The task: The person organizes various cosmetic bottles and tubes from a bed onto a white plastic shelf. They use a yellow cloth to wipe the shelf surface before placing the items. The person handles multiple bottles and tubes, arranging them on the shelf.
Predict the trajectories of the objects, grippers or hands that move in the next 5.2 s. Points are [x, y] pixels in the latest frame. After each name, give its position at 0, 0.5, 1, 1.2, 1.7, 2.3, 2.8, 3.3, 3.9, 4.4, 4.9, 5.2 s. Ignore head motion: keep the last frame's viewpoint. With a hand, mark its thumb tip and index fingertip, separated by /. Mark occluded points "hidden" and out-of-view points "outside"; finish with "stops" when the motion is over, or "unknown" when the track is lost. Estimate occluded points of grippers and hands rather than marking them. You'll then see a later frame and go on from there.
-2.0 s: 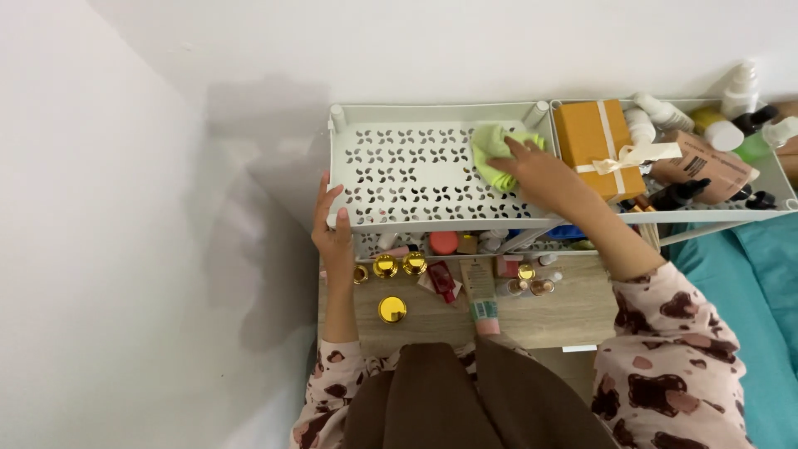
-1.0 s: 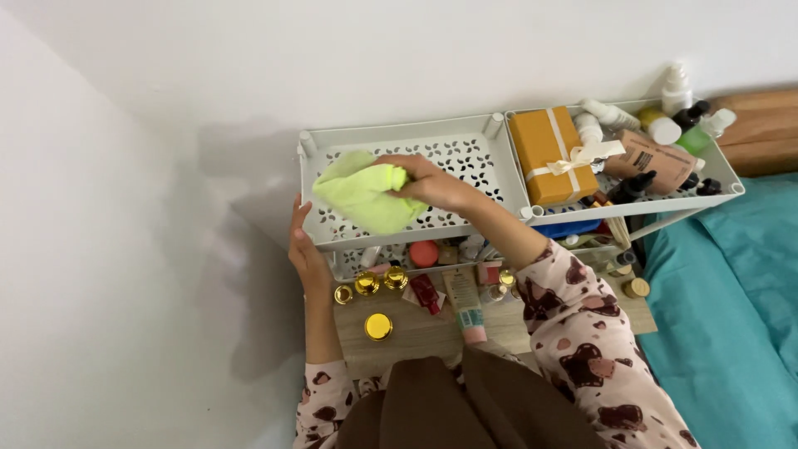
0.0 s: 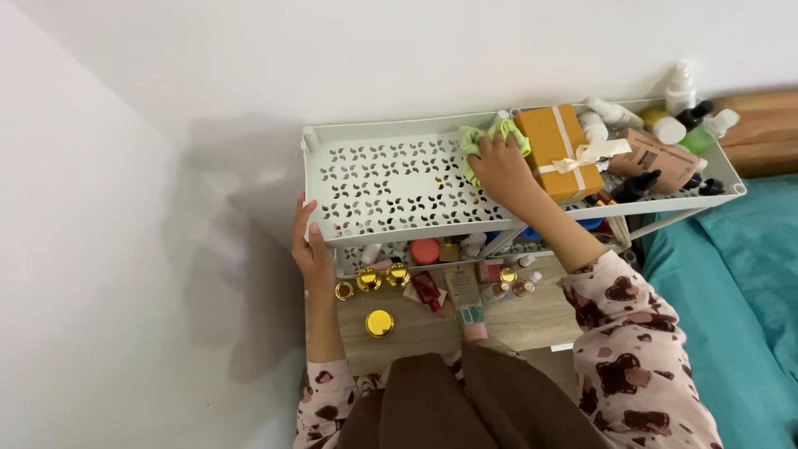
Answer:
yellow-green cloth: [486, 145] [463, 124] [333, 194] [371, 205] [410, 205] [343, 220] [599, 265] [790, 409] [773, 398] stops
left hand: [313, 222]/[315, 202] [316, 222]/[323, 205] [322, 221]/[328, 213] [323, 225]/[325, 208] [318, 234]/[322, 212] [300, 257]/[296, 210] [324, 269]/[317, 228] unknown
right hand: [483, 165]/[482, 157] [465, 148]/[467, 123] [362, 217]/[332, 202] [401, 212]/[377, 195] [438, 213]/[410, 204] [361, 216]/[344, 203] [625, 292]/[630, 264] [741, 419]/[780, 401] outside outside outside outside

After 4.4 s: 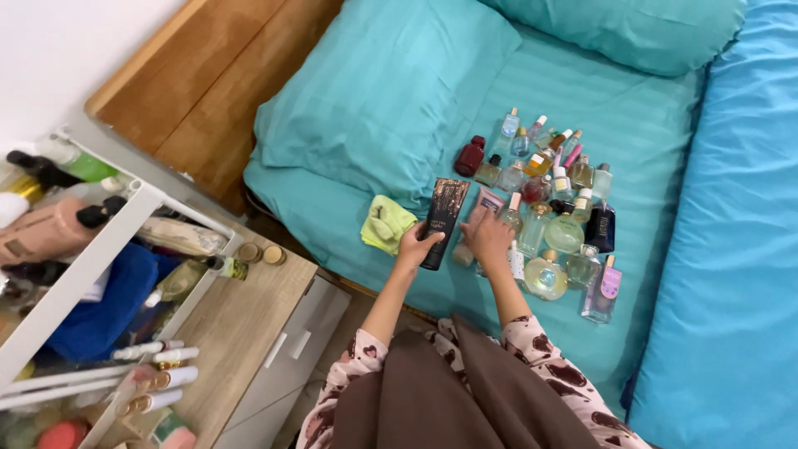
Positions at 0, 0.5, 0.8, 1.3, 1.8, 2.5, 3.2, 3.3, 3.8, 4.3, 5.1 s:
black glittery tube: [443, 222] [374, 264] [251, 339] outside outside outside outside stops
pink lotion tube: [480, 220] [472, 206] [383, 225] outside outside outside outside stops
lilac-label perfume bottle: [602, 291] [602, 291] [602, 291] [602, 291] [602, 291] [602, 291] [602, 291] [602, 291] [602, 291] [602, 291] [492, 224]
left hand: [442, 234]/[436, 220] [376, 282]/[366, 248] [253, 352]/[247, 307] outside outside outside outside outside [216, 319]/[216, 312] [412, 250]/[414, 244] [495, 228]/[492, 216]
right hand: [461, 226]/[488, 212] [462, 212]/[485, 191] [379, 228]/[390, 195] outside outside outside outside outside [399, 282]/[402, 272] [576, 304]/[632, 290] [497, 242]/[517, 212]

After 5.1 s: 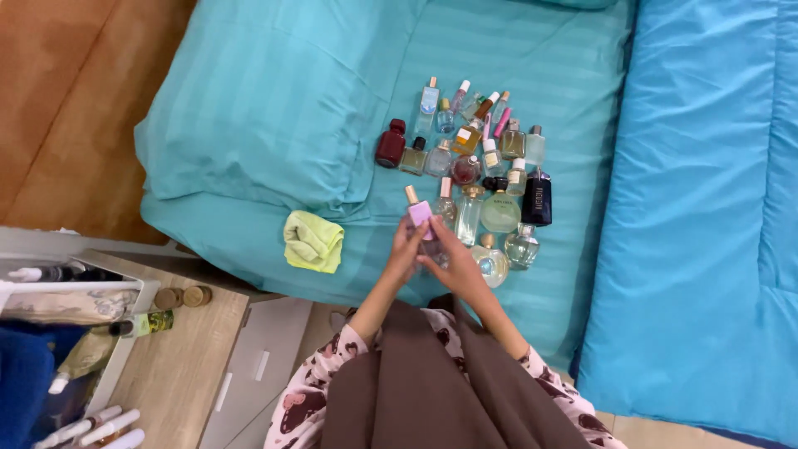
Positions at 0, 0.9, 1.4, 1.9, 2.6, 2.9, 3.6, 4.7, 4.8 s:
lilac-label perfume bottle: [424, 224] [331, 250] [252, 350] outside outside outside outside outside outside
light blue perfume bottle: [426, 105] [395, 137] [237, 330] outside outside outside outside outside outside
left hand: [429, 226]/[426, 211] [317, 263]/[321, 248] [211, 380]/[217, 348] outside outside outside outside outside outside
right hand: [428, 248]/[443, 213] [388, 167]/[398, 129] [238, 358]/[211, 328] outside outside outside outside outside outside

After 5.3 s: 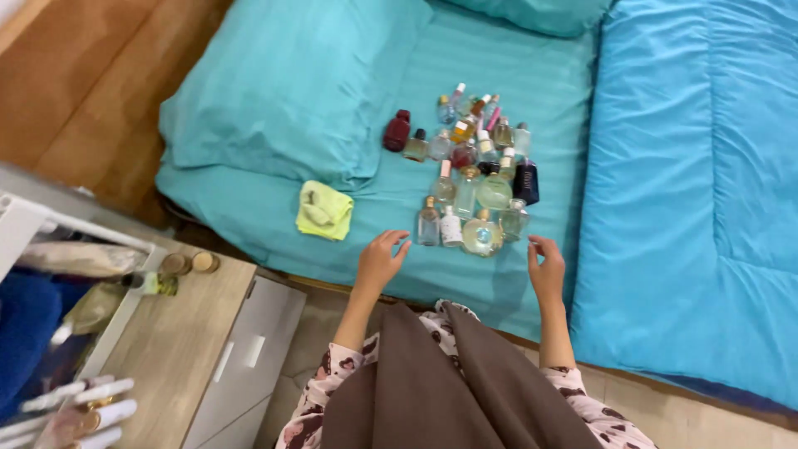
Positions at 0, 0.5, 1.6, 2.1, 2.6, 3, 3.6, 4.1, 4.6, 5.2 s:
dark purple perfume bottle: [526, 181] [526, 181] [438, 204] [412, 213] [369, 236] [251, 346] outside outside outside outside
tall clear bottle with square gold cap: [466, 192] [466, 192] [466, 192] [476, 183] [433, 174] [246, 249] outside outside outside outside
left hand: [409, 243]/[406, 234] [478, 195]/[476, 183] [453, 203]/[438, 187] [426, 215]/[407, 201] [381, 244]/[355, 232] [269, 351]/[244, 351] outside outside outside outside
right hand: [528, 244]/[528, 236] [548, 177]/[560, 173] [478, 182]/[491, 170] [469, 188]/[486, 167] [434, 181]/[445, 149] [250, 254]/[233, 222] outside outside outside outside

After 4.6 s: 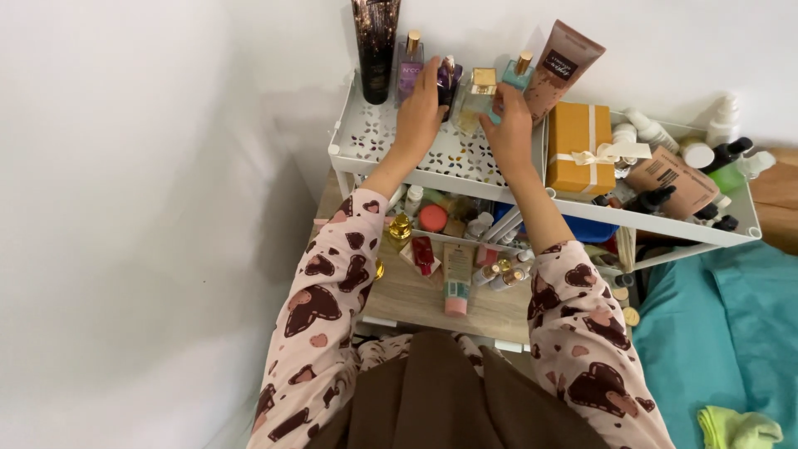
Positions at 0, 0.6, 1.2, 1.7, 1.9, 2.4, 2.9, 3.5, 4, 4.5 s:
tall clear bottle with square gold cap: [475, 101] [483, 85] stops
left hand: [444, 110]/[433, 59] [421, 69]/[430, 53] [437, 89]/[436, 50] [448, 121]/[435, 61] [470, 170]/[459, 133] [566, 330]/[573, 327] outside outside outside outside
right hand: [480, 116]/[496, 86] [476, 111]/[491, 96] [480, 98]/[497, 91] [476, 118]/[503, 98] [508, 195]/[524, 190] [661, 408]/[668, 410] outside outside outside outside

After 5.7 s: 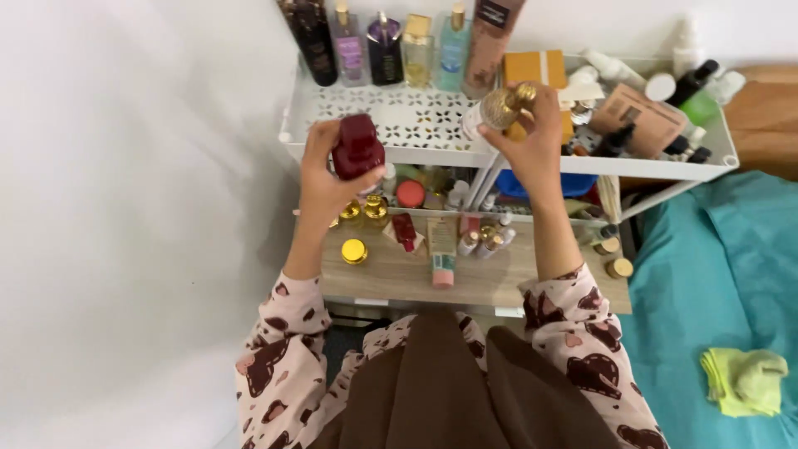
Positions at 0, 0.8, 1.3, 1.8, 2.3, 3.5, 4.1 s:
dark red perfume bottle: [357, 147] [297, 53] [295, 46] [289, 63] [289, 63] hidden hidden
small clear bottle with round gold cap: [501, 110] [468, 76] [466, 72] [456, 72] [456, 72] hidden hidden
left hand: [385, 172]/[358, 129] [327, 89]/[307, 52] [315, 89]/[297, 53] [312, 99]/[291, 50] [392, 191]/[387, 170] outside outside
right hand: [482, 134]/[511, 91] [465, 106]/[492, 71] [474, 101]/[495, 73] [478, 100]/[499, 63] [566, 237]/[571, 231] outside outside

